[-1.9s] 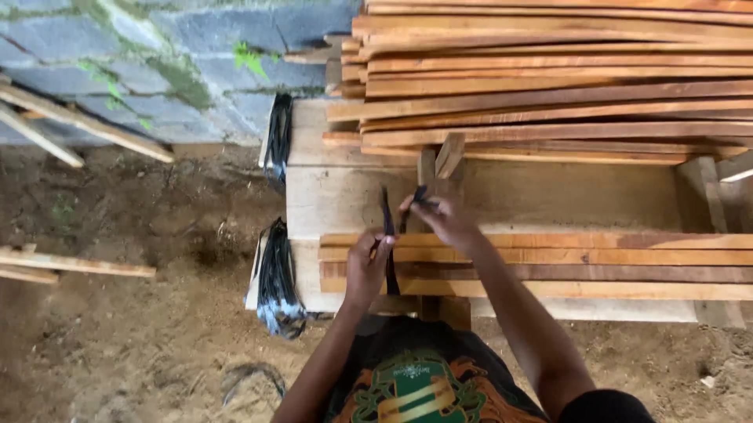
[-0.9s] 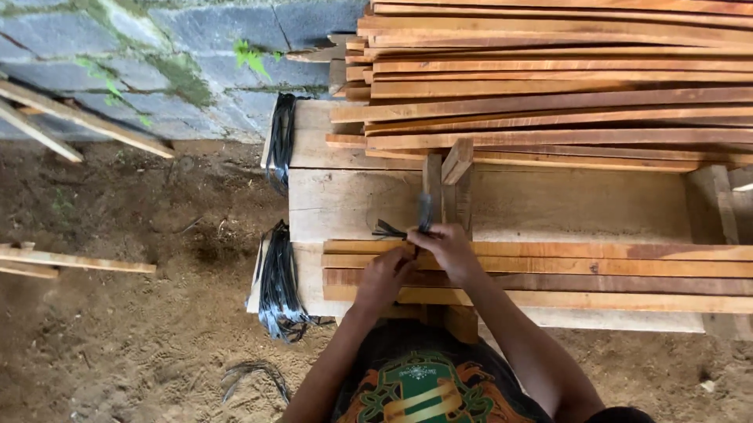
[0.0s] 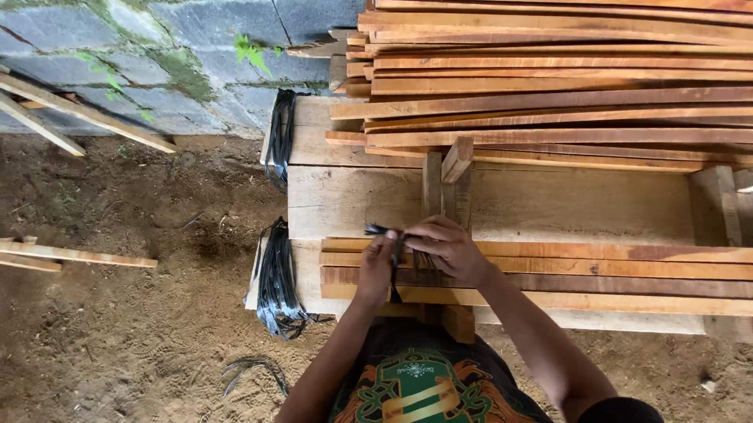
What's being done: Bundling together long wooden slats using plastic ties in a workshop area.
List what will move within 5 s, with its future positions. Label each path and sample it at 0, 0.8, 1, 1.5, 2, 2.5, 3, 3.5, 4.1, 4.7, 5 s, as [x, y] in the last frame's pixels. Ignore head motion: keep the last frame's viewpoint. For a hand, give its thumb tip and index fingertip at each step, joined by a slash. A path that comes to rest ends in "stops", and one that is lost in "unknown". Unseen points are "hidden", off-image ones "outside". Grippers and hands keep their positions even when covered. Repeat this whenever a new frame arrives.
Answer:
wide black plastic tie: [398, 249] [410, 247] [408, 251] [404, 253] [405, 255] [409, 257] stops
left hand: [393, 225]/[399, 243] [401, 242]/[395, 255] [402, 238]/[404, 243] [404, 265]/[409, 270] [416, 268]/[419, 277] [407, 260]/[408, 269] [396, 259]/[404, 270] [396, 251]/[400, 263] [379, 235]/[377, 243] [385, 231]/[380, 235] [415, 255]/[412, 251]
right hand: [421, 246]/[406, 242] [400, 200]/[396, 206] [407, 187]/[398, 197] [396, 187]/[393, 196] [379, 204]/[386, 205] [381, 205]/[389, 209] [383, 202]/[390, 215] [384, 202]/[397, 214] stops

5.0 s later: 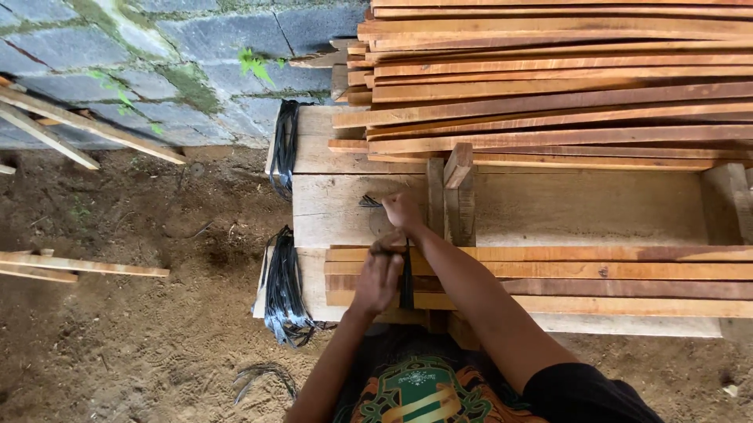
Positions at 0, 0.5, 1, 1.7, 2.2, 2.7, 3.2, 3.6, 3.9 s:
left hand: [403, 253]/[402, 250] [403, 245]/[407, 255] [391, 237]/[398, 246] [392, 232]/[391, 256] [386, 227]/[390, 247] [394, 241]/[404, 248] [393, 236]/[403, 254] [396, 246]/[404, 270] [393, 242]/[401, 265]
right hand: [381, 200]/[396, 213] [387, 198]/[391, 212] [389, 199]/[389, 213] [397, 193]/[399, 194] [391, 212]/[394, 219] [395, 212]/[396, 221] [397, 211]/[403, 217] [396, 212]/[404, 220] [400, 218]/[402, 224]

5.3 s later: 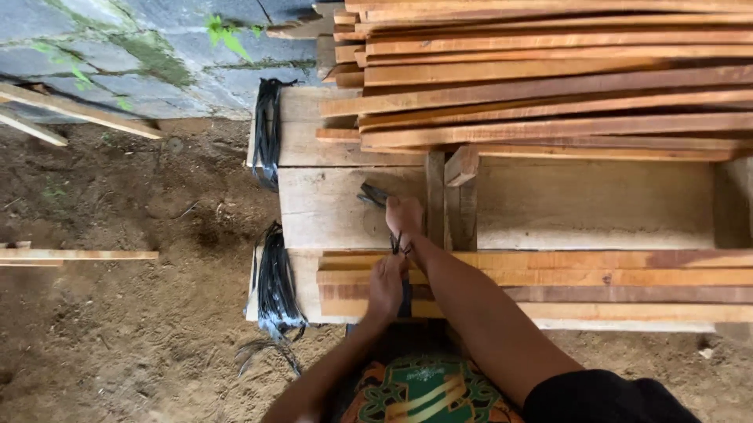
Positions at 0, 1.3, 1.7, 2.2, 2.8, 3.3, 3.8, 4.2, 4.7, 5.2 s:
left hand: [393, 250]/[402, 275] [389, 210]/[388, 220] [396, 236]/[392, 249] [396, 224]/[398, 242] [409, 245]/[406, 235] [404, 241]/[401, 238] [403, 245]/[403, 244] [407, 257]/[405, 246] [362, 236]/[356, 234] [406, 244]/[401, 243]
right hand: [391, 202]/[391, 215] [407, 262]/[408, 263] [404, 263]/[409, 259] [416, 259]/[412, 255] [406, 216]/[398, 222] [407, 237]/[403, 225] [407, 253]/[405, 246] [410, 249]/[412, 255] [408, 246]/[413, 251] [410, 244]/[428, 257]

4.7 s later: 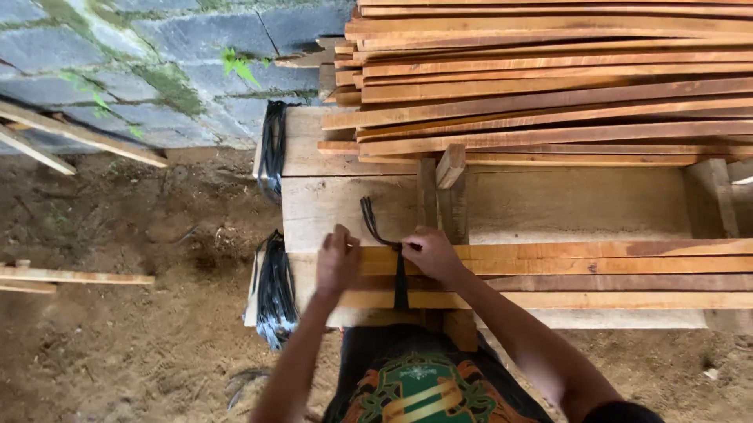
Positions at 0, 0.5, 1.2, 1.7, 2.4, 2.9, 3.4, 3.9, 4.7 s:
bundle of long wooden slats: [539, 275] [539, 275] [539, 275] [539, 275] [539, 275] [545, 256] [547, 248] [562, 231] [562, 231]
left hand: [359, 234]/[353, 233] [400, 241]/[395, 241] [402, 253]/[393, 245] [397, 246]/[390, 250] [397, 259]/[395, 263] [358, 236]/[352, 240] [362, 229]/[354, 233] [268, 264]/[268, 256] [288, 320]/[292, 317]
right hand: [402, 241]/[407, 246] [404, 238]/[420, 250] [401, 240]/[408, 237] [400, 231]/[403, 236] [389, 213]/[397, 216] [359, 219]/[382, 239] [356, 219]/[378, 232] [366, 229]/[374, 212] [304, 305]/[301, 303]

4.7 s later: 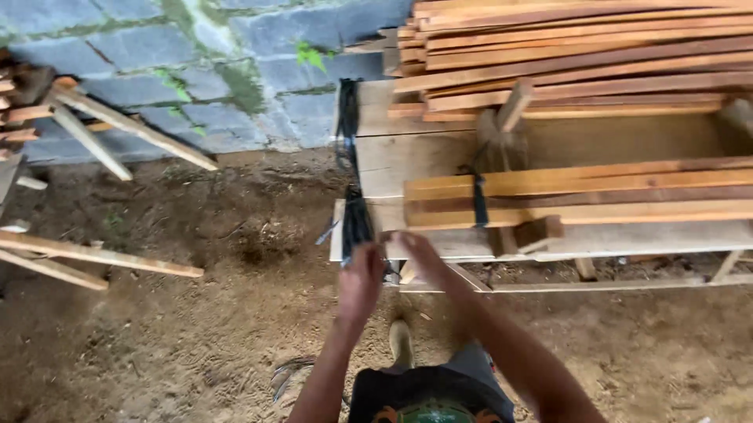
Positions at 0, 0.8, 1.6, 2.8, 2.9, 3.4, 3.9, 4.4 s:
thin black plastic tie: [379, 247] [591, 277] [713, 154] [684, 165] [685, 168] [704, 171] [657, 186] [735, 175]
bundle of long wooden slats: [588, 195] [588, 195] [588, 195] [710, 138] [722, 135] outside stops
left hand: [375, 257]/[378, 255] [552, 268]/[570, 278] [657, 155]/[630, 146] [672, 188]/[660, 140] [669, 190]/[660, 141] [696, 245]/[703, 238] [630, 233]/[622, 233] [699, 216]/[709, 213]
right hand: [395, 236]/[388, 239] [619, 284]/[612, 294] outside [677, 133]/[670, 148] [679, 134]/[672, 149] [691, 150]/[693, 161] [661, 152]/[655, 154] [690, 130]/[691, 136]

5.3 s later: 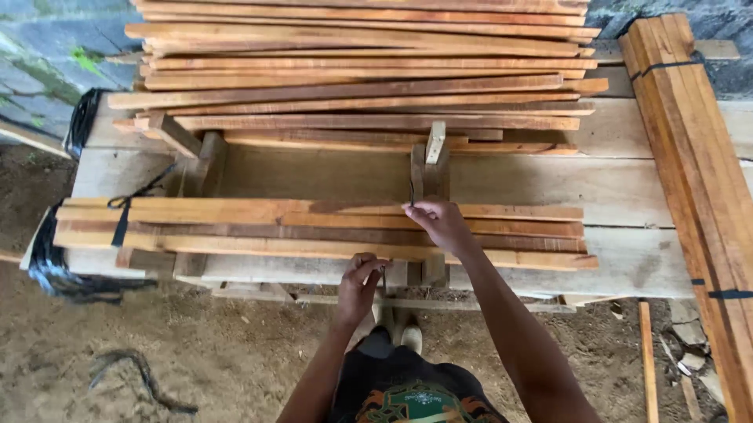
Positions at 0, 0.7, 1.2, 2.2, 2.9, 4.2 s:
thin black plastic tie: [398, 235] [399, 242] [399, 240] [375, 238] [375, 232] [384, 230]
left hand: [379, 272]/[391, 264] [382, 232]/[392, 225] [389, 232]/[393, 227] [378, 215]/[379, 223] [382, 203]/[381, 212] [353, 221]/[361, 229]
right hand: [407, 213]/[406, 212] [417, 197]/[416, 197] [418, 201]/[414, 199] [386, 199]/[384, 202] [387, 187]/[385, 201] [393, 203]/[398, 210]

